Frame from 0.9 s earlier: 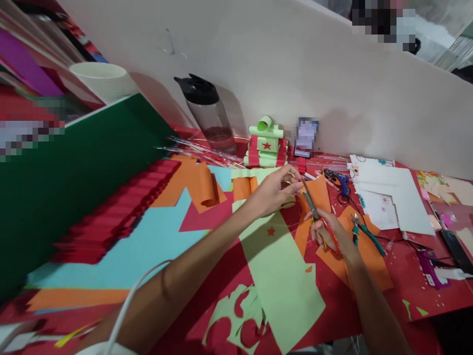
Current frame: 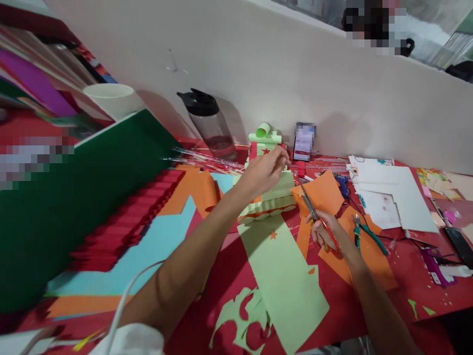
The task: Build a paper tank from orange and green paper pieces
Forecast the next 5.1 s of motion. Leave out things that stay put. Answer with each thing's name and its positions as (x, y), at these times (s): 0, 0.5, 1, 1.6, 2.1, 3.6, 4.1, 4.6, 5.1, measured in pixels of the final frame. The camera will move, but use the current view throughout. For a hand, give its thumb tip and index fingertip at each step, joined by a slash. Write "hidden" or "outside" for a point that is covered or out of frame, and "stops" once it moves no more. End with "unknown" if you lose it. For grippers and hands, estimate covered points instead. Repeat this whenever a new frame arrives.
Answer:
orange paper piece: (321, 194) (321, 194) (321, 194) (327, 192) (325, 192) (326, 191) (325, 191) (325, 195) (318, 185)
left hand: (286, 162)/(288, 165) (290, 157)/(301, 152) (292, 146)/(298, 145) (307, 187)/(299, 193) (310, 190)/(305, 198) (308, 192)/(305, 199) (308, 191)/(305, 199) (303, 188)/(297, 197) (306, 192)/(299, 200)
right hand: (309, 221)/(305, 223) (310, 222)/(305, 225) (311, 220)/(305, 223) (311, 220)/(306, 221) (309, 223)/(306, 221) (309, 224)/(306, 222) (309, 221)/(308, 222) (308, 223)/(308, 225) (318, 219)/(307, 222)

